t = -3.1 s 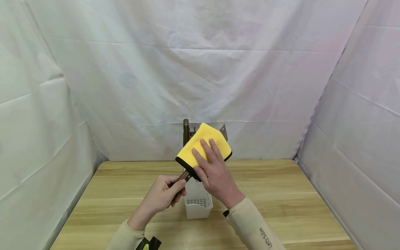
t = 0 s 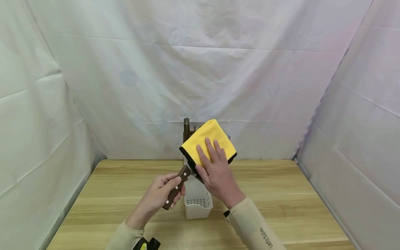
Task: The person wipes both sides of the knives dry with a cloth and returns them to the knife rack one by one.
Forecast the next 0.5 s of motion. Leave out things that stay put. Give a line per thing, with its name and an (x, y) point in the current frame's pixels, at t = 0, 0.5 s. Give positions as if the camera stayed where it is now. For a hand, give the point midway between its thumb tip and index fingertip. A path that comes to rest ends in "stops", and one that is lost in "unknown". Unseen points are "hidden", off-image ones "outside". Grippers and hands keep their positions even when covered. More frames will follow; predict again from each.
yellow cloth with black trim: (208, 144) (203, 150)
right hand: (197, 157) (191, 166)

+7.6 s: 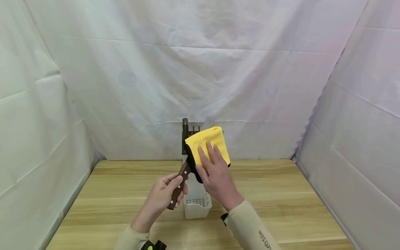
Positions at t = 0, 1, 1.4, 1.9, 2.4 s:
yellow cloth with black trim: (208, 148) (211, 140) (211, 137) (204, 142) (200, 149)
right hand: (198, 158) (201, 145) (202, 141) (194, 151) (191, 159)

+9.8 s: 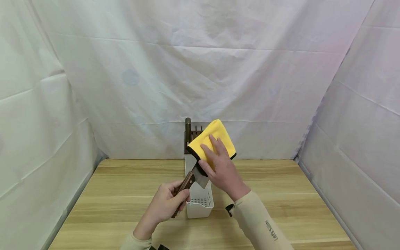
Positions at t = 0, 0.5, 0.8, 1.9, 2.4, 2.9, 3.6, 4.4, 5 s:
cleaver with brown wooden handle: (197, 171) (189, 176) (186, 179) (193, 174) (194, 173) (199, 171) (202, 168) (200, 160) (200, 157)
yellow cloth with black trim: (212, 142) (204, 151) (202, 154) (207, 147) (208, 146) (209, 145) (215, 143) (227, 143) (234, 153)
left hand: (189, 196) (187, 194) (187, 193) (189, 195) (188, 195) (188, 196) (189, 194) (186, 188) (185, 185)
right hand: (200, 154) (192, 168) (190, 172) (195, 162) (197, 162) (204, 158) (219, 154) (232, 153) (238, 162)

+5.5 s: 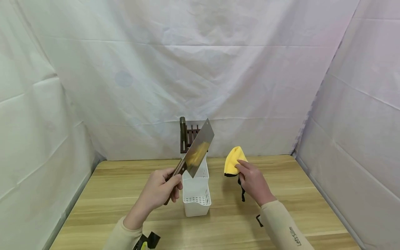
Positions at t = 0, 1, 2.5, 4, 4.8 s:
cleaver with brown wooden handle: (196, 153) (193, 151) (189, 148) (190, 143) (192, 136)
yellow cloth with black trim: (235, 162) (239, 176) (243, 182) (244, 186) (244, 186)
left hand: (181, 183) (178, 175) (173, 165) (177, 152) (182, 139)
right hand: (238, 170) (239, 182) (234, 189) (206, 191) (206, 190)

